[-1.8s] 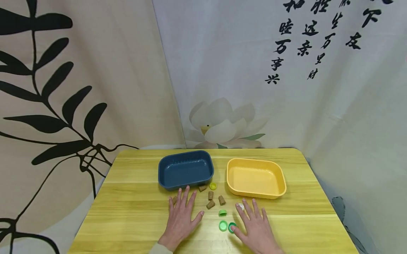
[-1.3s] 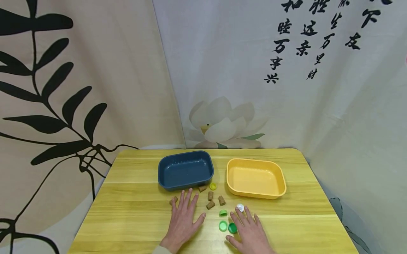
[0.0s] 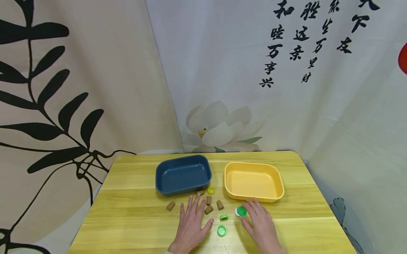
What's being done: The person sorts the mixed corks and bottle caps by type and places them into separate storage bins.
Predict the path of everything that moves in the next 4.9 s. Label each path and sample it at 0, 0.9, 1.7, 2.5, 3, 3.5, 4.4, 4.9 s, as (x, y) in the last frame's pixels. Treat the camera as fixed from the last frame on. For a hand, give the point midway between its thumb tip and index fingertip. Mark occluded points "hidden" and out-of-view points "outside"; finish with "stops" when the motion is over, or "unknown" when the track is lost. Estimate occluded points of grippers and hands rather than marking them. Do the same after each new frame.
dark green bottle cap: (242, 211) (246, 181) (234, 186) stops
light green bottle cap: (221, 231) (221, 231) (221, 231) (221, 231) (221, 231) (221, 230) (222, 230) (225, 216)
left hand: (205, 208) (203, 210) (202, 211) (217, 227) (223, 236) (224, 235) (220, 230) (225, 214)
right hand: (237, 211) (242, 181) (235, 180) (268, 179) (270, 180) unknown

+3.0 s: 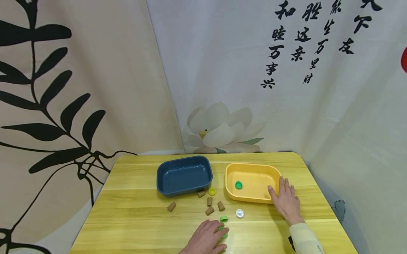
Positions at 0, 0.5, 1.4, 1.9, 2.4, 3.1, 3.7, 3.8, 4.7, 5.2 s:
light green bottle cap: (223, 232) (222, 231) (223, 232) (226, 217) (238, 203) (248, 190) (252, 188) (251, 189) (247, 197) (247, 197)
left hand: (224, 237) (225, 237) (221, 232) (226, 215) (236, 202) (246, 189) (248, 187) (248, 188) (238, 195) (230, 206)

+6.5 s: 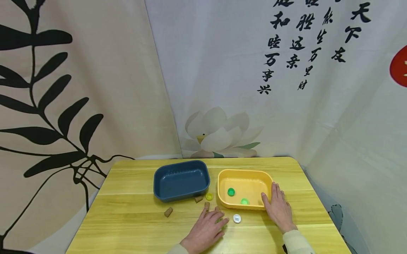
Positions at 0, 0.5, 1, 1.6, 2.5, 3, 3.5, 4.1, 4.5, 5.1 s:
green bottle cap: (222, 226) (221, 227) (220, 228) (221, 226) (221, 223) (233, 203) (243, 193) (242, 195) stops
left hand: (223, 226) (219, 224) (215, 226) (218, 230) (218, 222) (230, 203) (240, 192) (241, 193) (233, 192) (196, 190)

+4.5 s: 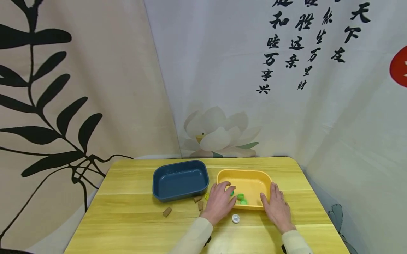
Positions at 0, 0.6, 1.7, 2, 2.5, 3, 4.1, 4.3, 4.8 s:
brown cork: (214, 211) (214, 211) (214, 211) (214, 211) (213, 212) (212, 213) (202, 201) (199, 196) (188, 188)
left hand: (232, 192) (194, 190) (156, 184) stops
right hand: (264, 188) (264, 188) (219, 210) (208, 219) (204, 216) (209, 218) (198, 201) (194, 195) (183, 187)

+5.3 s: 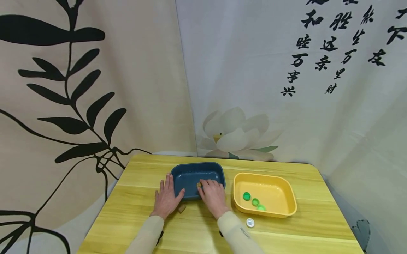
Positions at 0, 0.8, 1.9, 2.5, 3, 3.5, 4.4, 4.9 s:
yellow bottle cap: hidden hidden hidden hidden (226, 227) (226, 227) (228, 226) (240, 213)
right hand: (196, 184) (207, 193) (216, 207) (218, 217) (218, 224) (220, 227) (223, 227) (235, 213)

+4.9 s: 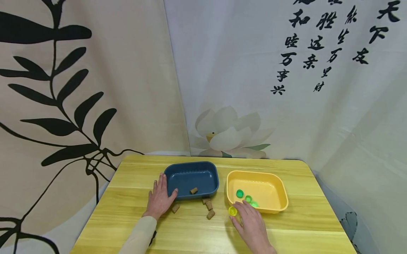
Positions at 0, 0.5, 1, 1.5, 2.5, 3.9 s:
yellow bottle cap: (233, 211) (250, 196) (257, 189) stops
right hand: (228, 211) (245, 196) (251, 188) (252, 188) (210, 216) (207, 218)

